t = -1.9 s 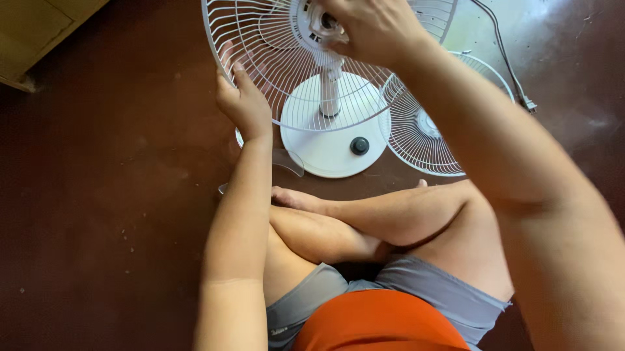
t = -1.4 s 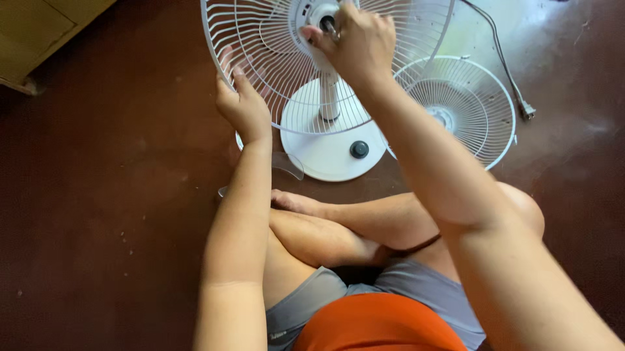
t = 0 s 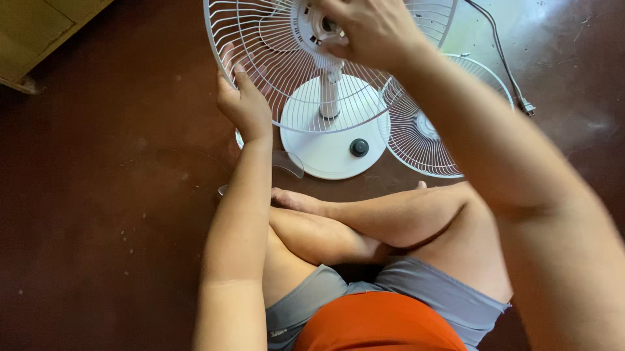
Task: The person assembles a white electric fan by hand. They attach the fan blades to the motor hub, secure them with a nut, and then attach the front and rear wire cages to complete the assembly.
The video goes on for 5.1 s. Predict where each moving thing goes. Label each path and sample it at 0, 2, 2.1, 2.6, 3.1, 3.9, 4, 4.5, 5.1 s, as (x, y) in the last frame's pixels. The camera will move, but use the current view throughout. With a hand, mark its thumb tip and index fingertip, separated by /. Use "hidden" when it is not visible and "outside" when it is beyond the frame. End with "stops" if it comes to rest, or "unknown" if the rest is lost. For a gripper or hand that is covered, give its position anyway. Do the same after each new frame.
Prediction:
right hand: (324, 48)/(320, 1) (336, 47)/(317, 12) (336, 44)/(315, 15) (310, 23)/(340, 11) (335, 46)/(327, 10) (325, 45)/(317, 1) (333, 37)/(305, 19) (317, 34)/(336, 3) (318, 44)/(339, 5)

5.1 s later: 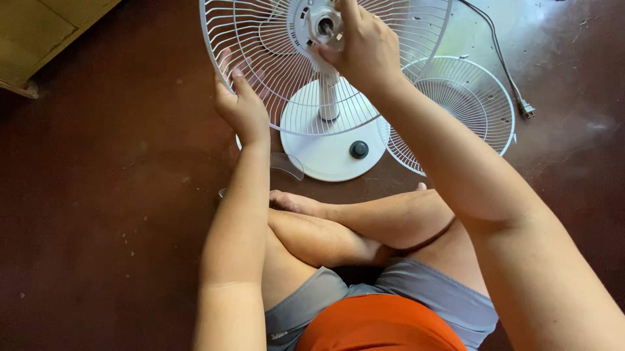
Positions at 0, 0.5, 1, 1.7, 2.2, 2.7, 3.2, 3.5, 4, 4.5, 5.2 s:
clear three-blade fan propeller: (277, 162) (277, 162) (277, 162) (277, 162) (277, 162) (274, 158) (151, 157) (93, 141) (293, 97) (358, 91) (414, 98)
left hand: (236, 71)/(227, 51) (234, 69)/(228, 50) (211, 84)/(214, 65) (249, 207)/(225, 179) (242, 205)/(234, 190) (241, 190)/(242, 193) (144, 210)/(150, 209) (107, 209)/(120, 211) (230, 162)/(236, 166) (266, 121)/(275, 123) (331, 47)/(330, 26)
right hand: (316, 45)/(336, 7) (326, 35)/(332, 30) (347, 70)/(356, 52) (391, 114)/(391, 113) (350, 163)/(351, 159) (354, 190)/(355, 179) (343, 199)/(338, 182) (344, 170)/(340, 161) (371, 97)/(375, 54) (387, 108)/(395, 105) (432, 117)/(426, 117)

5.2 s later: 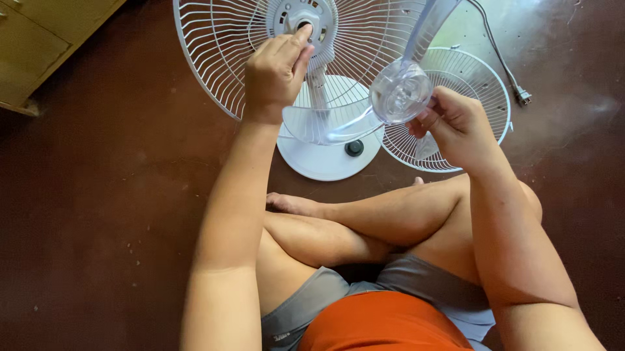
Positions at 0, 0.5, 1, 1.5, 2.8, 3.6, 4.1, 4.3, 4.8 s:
clear three-blade fan propeller: (400, 92) (398, 91) (334, 53) (315, 42) (311, 33) stops
left hand: (313, 46)/(310, 25) (314, 42)/(312, 24) (162, 90)/(166, 73) (196, 97)/(207, 69) (214, 86)/(212, 65) (227, 66)/(232, 69) (232, 59)/(235, 69) stops
right hand: (418, 110)/(412, 111) (415, 109)/(411, 112) (356, 72)/(358, 79) (337, 63)/(341, 70) (327, 54)/(333, 60) (327, 55)/(332, 59) (329, 59)/(338, 57) (354, 68)/(364, 60) (347, 152)/(348, 146)

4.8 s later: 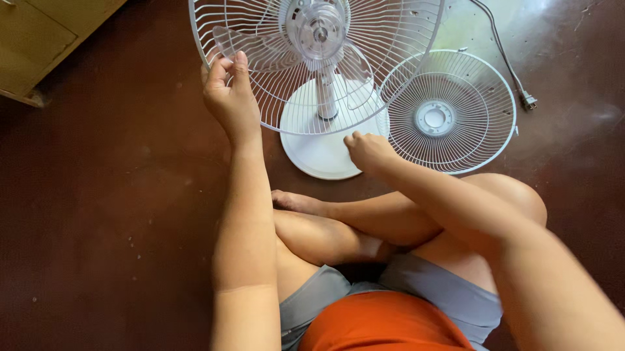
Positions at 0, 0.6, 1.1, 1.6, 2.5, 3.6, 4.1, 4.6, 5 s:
black round blade cap nut: (355, 147) (352, 149) (324, 103) (317, 37) stops
right hand: (352, 152)/(353, 145) (358, 151)/(357, 143) (332, 120)/(332, 96) (325, 56)/(326, 30) (315, 56)/(333, 22) (333, 55)/(324, 30) (339, 59)/(316, 39) (334, 57)/(327, 35) (333, 58)/(316, 50)

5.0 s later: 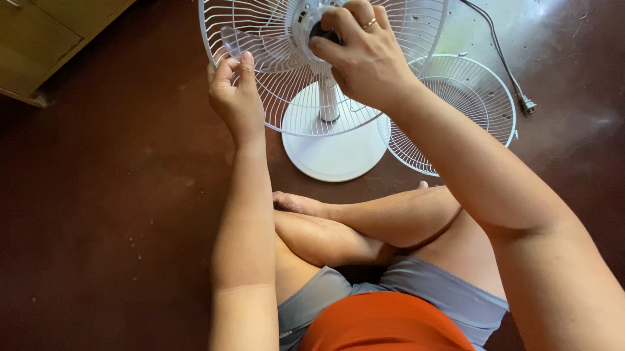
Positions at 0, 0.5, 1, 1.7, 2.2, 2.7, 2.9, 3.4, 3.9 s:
right hand: (337, 59)/(321, 52) (330, 58)/(334, 32) (334, 58)/(318, 52) (337, 61)/(319, 46) (322, 58)/(347, 35) (335, 53)/(318, 42) (331, 60)/(317, 52) (319, 58)/(340, 33) (338, 63)/(318, 48)

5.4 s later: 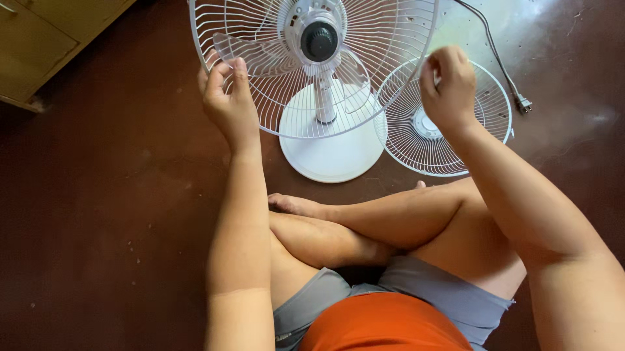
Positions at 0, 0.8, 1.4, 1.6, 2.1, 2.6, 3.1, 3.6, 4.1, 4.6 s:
white front wire cage with center disc: (433, 122) (437, 121) (455, 102) (486, 91) (568, 107) (511, 129) (363, 115) (326, 67) (320, 47) (322, 47)
left hand: (241, 60)/(241, 66) (362, 202)/(359, 197) (348, 195)/(342, 184) (348, 195)/(342, 185) (358, 193)/(357, 182) (375, 144)/(364, 114) (230, 134)/(247, 149) (180, 61)/(191, 65) (181, 38)/(190, 41) (184, 37)/(193, 41)
right hand: (427, 64)/(432, 66) (398, 169)/(405, 162) (465, 119)/(470, 119) (516, 77)/(520, 80) (551, 78)/(546, 82) (450, 148)/(451, 137) (480, 65)/(487, 37) outside outside/(442, 1) outside/(440, 11)

